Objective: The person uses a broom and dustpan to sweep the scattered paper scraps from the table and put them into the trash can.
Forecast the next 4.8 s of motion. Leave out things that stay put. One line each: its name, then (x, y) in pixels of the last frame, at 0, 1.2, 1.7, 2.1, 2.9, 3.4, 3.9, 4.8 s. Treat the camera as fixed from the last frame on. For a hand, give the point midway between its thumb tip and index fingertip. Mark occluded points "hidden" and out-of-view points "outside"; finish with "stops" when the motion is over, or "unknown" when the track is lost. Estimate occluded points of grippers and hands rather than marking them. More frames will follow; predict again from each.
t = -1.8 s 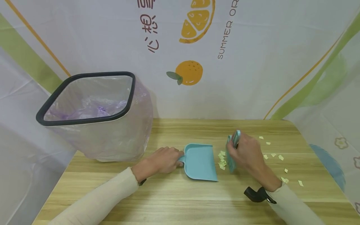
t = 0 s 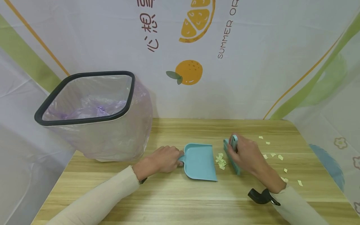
light blue hand broom: (231, 154) (212, 153) (220, 154) (214, 154) (212, 152) (213, 150) (208, 150) (207, 152)
bunch of yellow paper scraps: (220, 161) (209, 161) (210, 161) (208, 161) (203, 161) (203, 161) (201, 161) (199, 163)
right hand: (226, 146) (209, 144) (218, 144) (211, 145) (208, 143) (209, 143) (205, 144) (204, 145)

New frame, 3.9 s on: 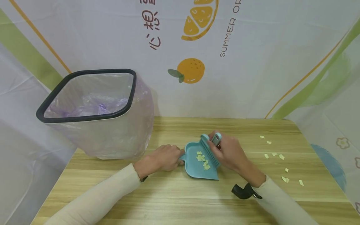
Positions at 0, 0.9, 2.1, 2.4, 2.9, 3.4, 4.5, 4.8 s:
light blue hand broom: (210, 149) (209, 151) (209, 138) (212, 142) (209, 135) (210, 143) (208, 141) (213, 142)
right hand: (207, 143) (205, 144) (206, 136) (210, 137) (206, 136) (208, 139) (207, 138) (212, 136)

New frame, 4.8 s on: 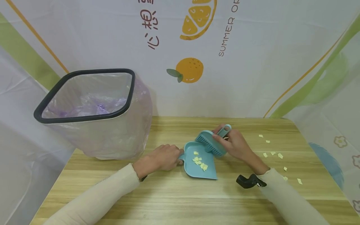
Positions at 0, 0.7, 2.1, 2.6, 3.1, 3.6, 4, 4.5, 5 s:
light blue dustpan: (199, 160) (199, 160) (198, 160) (200, 148) (202, 131) (194, 115) (172, 95) (130, 83) (97, 84)
light blue hand broom: (212, 141) (222, 135) (230, 144) (227, 145) (230, 148) (227, 146) stops
bunch of yellow paper scraps: (199, 161) (199, 161) (199, 161) (200, 150) (204, 134) (196, 117) (175, 98) (134, 86) (101, 86)
left hand: (179, 160) (179, 160) (179, 159) (177, 151) (177, 137) (163, 122) (141, 105) (105, 94) (66, 93)
right hand: (211, 136) (218, 131) (226, 133) (223, 134) stops

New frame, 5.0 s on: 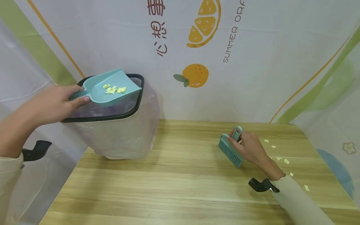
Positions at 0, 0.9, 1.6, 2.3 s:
light blue dustpan: (110, 88) (107, 90) (100, 84) (128, 81)
bunch of yellow paper scraps: (114, 89) (112, 106) hidden hidden
left hand: (83, 96) (75, 94) (69, 91) (93, 97)

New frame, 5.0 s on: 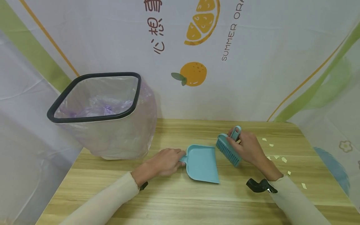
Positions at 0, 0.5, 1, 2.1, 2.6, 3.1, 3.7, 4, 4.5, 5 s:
light blue hand broom: (229, 148) (240, 148) (275, 152) (309, 172) (291, 166) (273, 160) (287, 148) (283, 138) (272, 139) (266, 146)
bunch of yellow paper scraps: (282, 160) (282, 160) (282, 160) (282, 160) (278, 161) (262, 160) (263, 159) (263, 159) (263, 159) (261, 161)
right hand: (226, 137) (238, 137) (274, 140) (313, 160) (291, 153) (274, 147) (287, 137) (282, 130) (270, 133) (264, 141)

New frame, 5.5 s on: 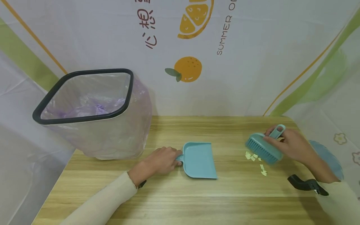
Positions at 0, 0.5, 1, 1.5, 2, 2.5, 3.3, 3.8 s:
light blue hand broom: (265, 146) (279, 158) (267, 157) (249, 153) (247, 144) (239, 150) (245, 156) (235, 152)
bunch of yellow paper scraps: (256, 160) (257, 161) (255, 161) (240, 159) (239, 159) (238, 162) (234, 161) (225, 159)
right hand: (264, 138) (279, 145) (268, 144) (249, 141) (244, 141) (239, 150) (243, 143) (236, 142)

